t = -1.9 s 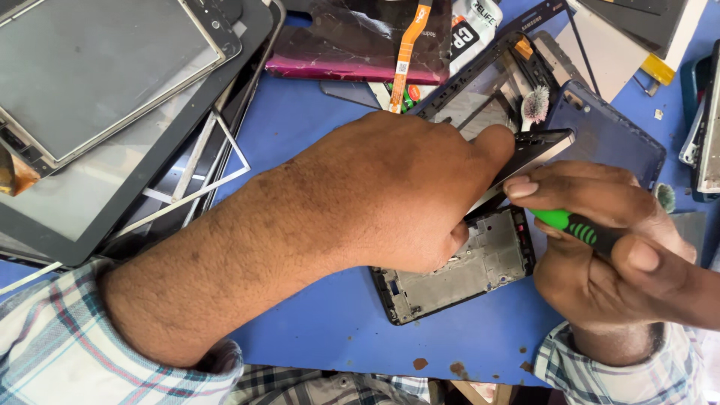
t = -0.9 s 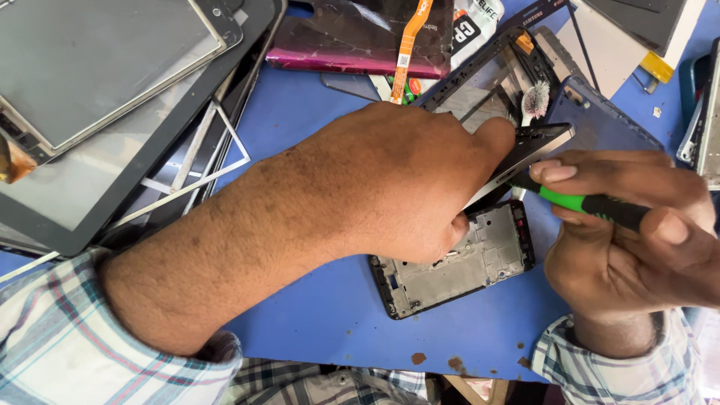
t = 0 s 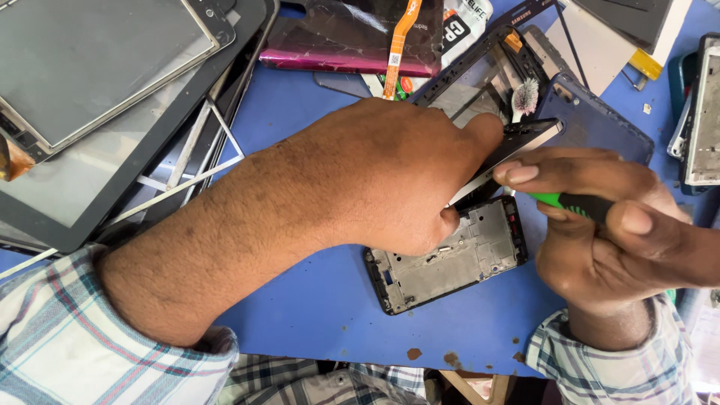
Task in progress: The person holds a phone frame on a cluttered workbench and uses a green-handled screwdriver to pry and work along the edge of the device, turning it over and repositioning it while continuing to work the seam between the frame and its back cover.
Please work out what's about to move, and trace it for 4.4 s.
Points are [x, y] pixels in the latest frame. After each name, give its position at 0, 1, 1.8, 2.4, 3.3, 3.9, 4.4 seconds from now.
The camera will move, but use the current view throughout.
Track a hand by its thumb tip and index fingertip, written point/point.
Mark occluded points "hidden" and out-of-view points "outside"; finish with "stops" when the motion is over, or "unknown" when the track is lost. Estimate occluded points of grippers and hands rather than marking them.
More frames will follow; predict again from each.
silver metal phone frame: [502, 163] [503, 161] [503, 162] [503, 161] [495, 165] [480, 166] [478, 163]
green and black screwdriver: [550, 198] [559, 185] [557, 182] [562, 173] [538, 188] [530, 196] [526, 191]
left hand: [440, 222]/[460, 150] [443, 219]/[462, 149] [447, 220]/[461, 149] [442, 220]/[458, 150] [434, 219]/[445, 158] [419, 211]/[440, 152] [415, 215]/[436, 154]
right hand: [561, 178]/[643, 182] [562, 194]/[671, 179] [533, 198]/[664, 183] [554, 177]/[676, 177] [517, 190]/[622, 193] [518, 191]/[599, 194] [512, 198]/[605, 191]

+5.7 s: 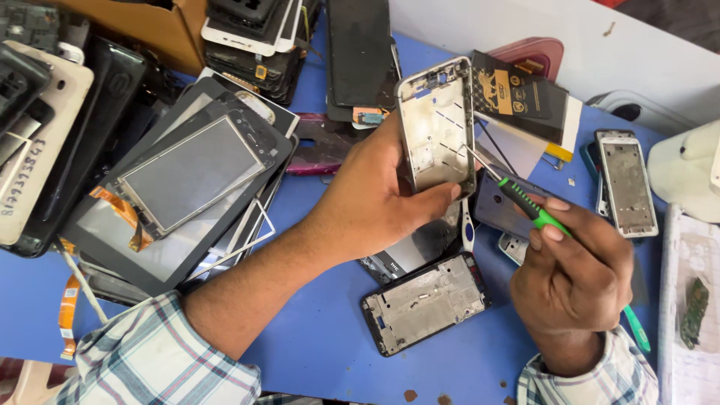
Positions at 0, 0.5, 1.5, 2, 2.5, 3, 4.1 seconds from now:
silver metal phone frame: [438, 129] [434, 145] [432, 169] [431, 174] stops
green and black screwdriver: [531, 209] [513, 201] [504, 216] [505, 219] [502, 220] [500, 219] [496, 219]
left hand: [459, 187]/[456, 119] [453, 163]/[455, 160] [445, 177]/[464, 161] [443, 180]/[448, 178] [441, 184]/[459, 168] [440, 182]/[459, 166] [440, 178]/[438, 174]
right hand: [539, 223]/[557, 230] [522, 209]/[536, 199] [511, 221]/[525, 201] [506, 222]/[524, 204] [501, 223]/[520, 205] [501, 223]/[517, 208] [498, 223]/[511, 210]

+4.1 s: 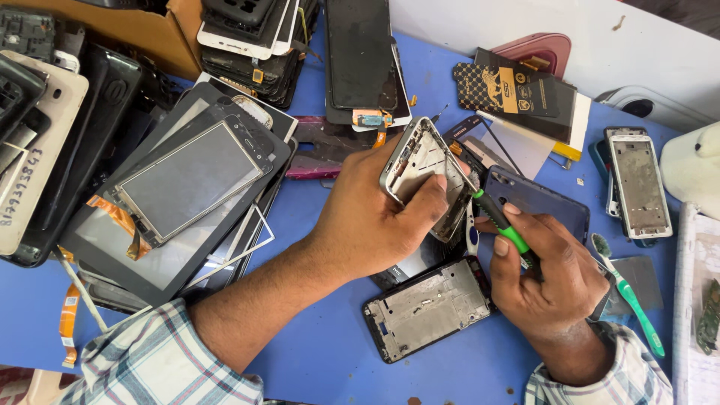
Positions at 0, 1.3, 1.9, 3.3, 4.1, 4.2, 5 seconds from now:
green and black screwdriver: [501, 222] [504, 221] [502, 225] [518, 220] [513, 215] stops
left hand: [442, 181]/[440, 177] [430, 177]/[431, 182] [432, 174]/[432, 175] [447, 170]/[450, 167] [449, 171]/[450, 171] [449, 170]/[449, 173] [445, 166]/[452, 173]
right hand: [503, 226]/[516, 213] [509, 221]/[523, 210] [507, 224]/[520, 208] [519, 224]/[540, 216] [514, 217]/[531, 211] [516, 216]/[533, 211] [510, 219]/[531, 215]

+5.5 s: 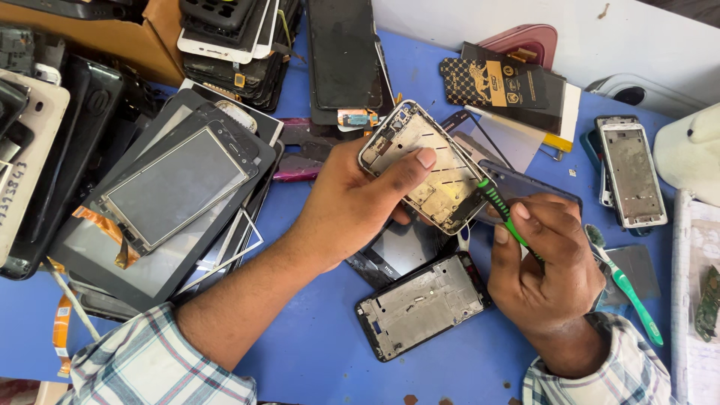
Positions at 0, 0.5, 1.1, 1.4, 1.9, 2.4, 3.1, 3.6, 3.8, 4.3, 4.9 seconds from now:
silver metal phone frame: [424, 166] [421, 170] [414, 173] [413, 173] [411, 174] stops
green and black screwdriver: [503, 213] [497, 214] [487, 212] [487, 212] [486, 213] [482, 215] [485, 225] stops
left hand: [428, 156]/[437, 166] [364, 121]/[444, 138] [355, 129]/[433, 136] [355, 126]/[431, 136] [363, 131]/[436, 142] [380, 123]/[426, 140] [387, 126]/[429, 149] [393, 130]/[429, 151] [393, 133]/[430, 152] [400, 141]/[435, 151] [406, 136]/[437, 149]
right hand: [502, 215]/[521, 209] [497, 216]/[514, 210] [487, 215]/[505, 209] [487, 214]/[504, 209] [485, 216]/[504, 207] [484, 216]/[503, 208] [482, 225]/[512, 220] stops

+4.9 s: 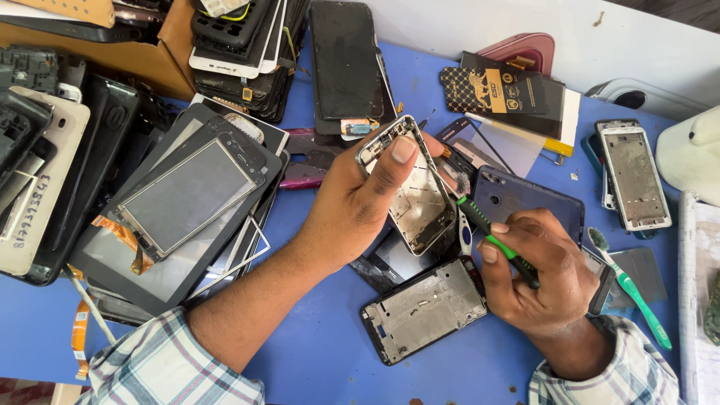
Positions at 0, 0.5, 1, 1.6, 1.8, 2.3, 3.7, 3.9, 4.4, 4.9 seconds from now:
silver metal phone frame: [409, 185] [408, 185] [407, 187] [405, 189] [405, 190] [404, 189] [413, 200] [413, 203] [415, 210] [445, 258]
green and black screwdriver: [487, 230] [488, 228] [491, 230] [503, 226] [501, 226] [484, 234] [472, 256] [482, 255] [526, 263] [519, 216]
left hand: [407, 145]/[438, 156] [409, 143]/[436, 161] [410, 149]/[434, 165] [398, 141]/[430, 173] [394, 142]/[429, 174] [401, 146]/[423, 165] [428, 206]/[435, 179] [422, 190]/[439, 182] [420, 173]/[444, 189] [475, 324]/[423, 236]
right hand: [485, 233]/[509, 225] [488, 230]/[510, 222] [489, 230]/[514, 224] [505, 236]/[542, 223] [504, 228]/[528, 222] [484, 237]/[507, 232] [452, 281]/[480, 265] [473, 282]/[486, 249] [545, 289]/[536, 244] [475, 244]/[498, 231]

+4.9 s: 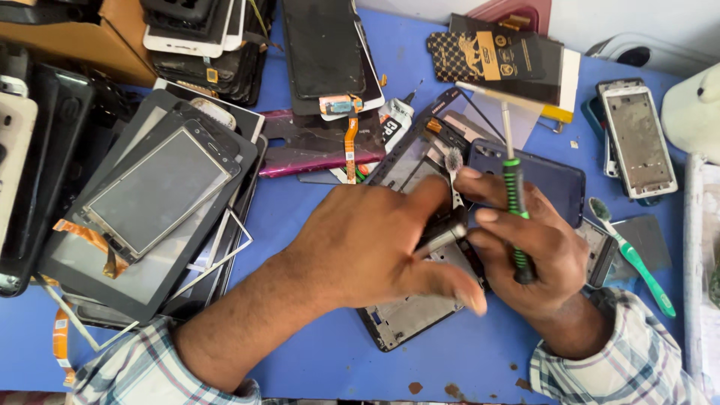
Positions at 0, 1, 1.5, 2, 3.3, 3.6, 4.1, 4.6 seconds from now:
silver metal phone frame: [439, 241] [429, 184] [423, 191] [430, 194] stops
green and black screwdriver: [515, 192] [516, 158] [534, 221] [554, 245] [463, 217] [461, 218] [458, 220] [456, 212]
left hand: [472, 308]/[417, 218] [415, 202]/[422, 185] [404, 208]/[409, 190] [407, 212]/[405, 200] [404, 223]/[410, 203] stops
right hand: [470, 224]/[494, 210] [477, 178]/[499, 170] [550, 235]/[562, 196] [543, 265]/[594, 219] [448, 220]/[494, 206] [446, 224]/[488, 211] [441, 224]/[479, 211] [437, 217]/[474, 195]

